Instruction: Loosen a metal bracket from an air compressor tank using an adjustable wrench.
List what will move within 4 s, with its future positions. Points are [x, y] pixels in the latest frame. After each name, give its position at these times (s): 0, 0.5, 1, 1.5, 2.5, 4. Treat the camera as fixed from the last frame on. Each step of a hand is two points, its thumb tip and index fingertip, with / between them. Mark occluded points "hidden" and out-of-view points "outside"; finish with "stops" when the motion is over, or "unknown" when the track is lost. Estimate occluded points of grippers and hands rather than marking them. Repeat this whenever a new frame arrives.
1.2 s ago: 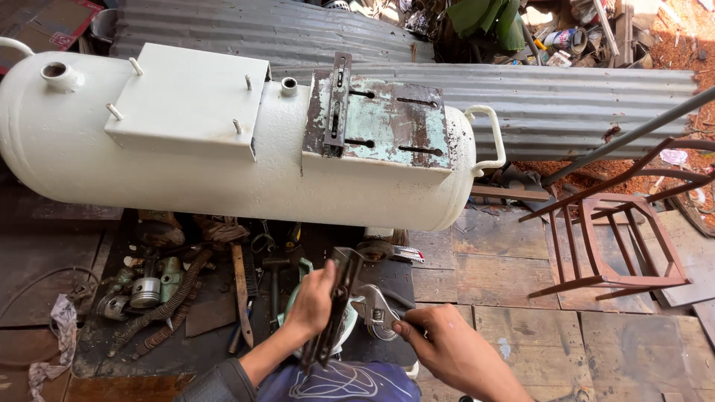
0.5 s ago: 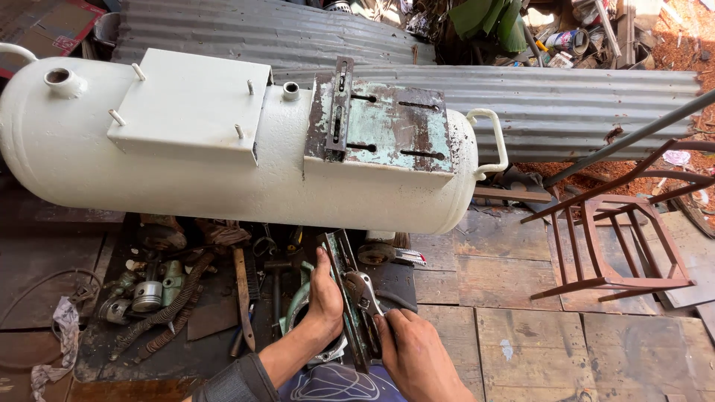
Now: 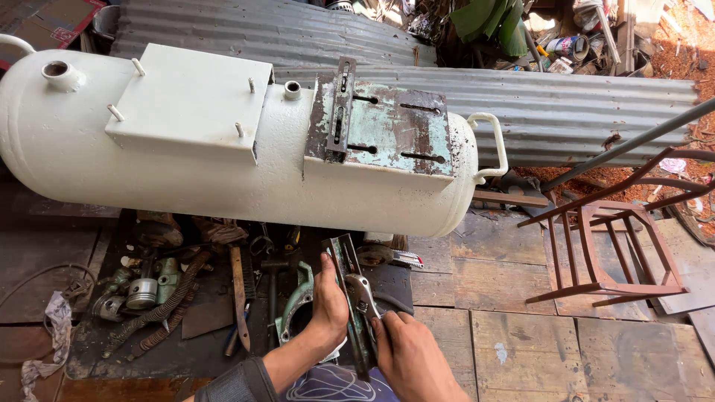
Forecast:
slotted metal bracket: [353, 304] [347, 297] [346, 297] [360, 281] [352, 297] [349, 299]
left hand: [322, 255]/[352, 270] [342, 270]/[340, 290] [310, 250]/[341, 261] [352, 262]/[358, 280] [324, 250]/[350, 272] [315, 252]/[347, 256]
right hand: [375, 325]/[385, 333] [385, 323]/[402, 338] [373, 319]/[385, 330] [385, 320]/[398, 334] [379, 316]/[390, 327] [375, 317]/[386, 329]

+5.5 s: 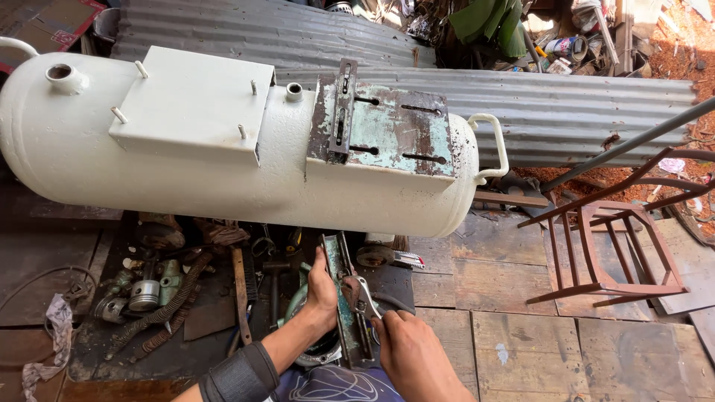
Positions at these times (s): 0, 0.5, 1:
left hand: [316, 247]/[345, 263] [319, 255]/[348, 256] [337, 259]/[346, 288]

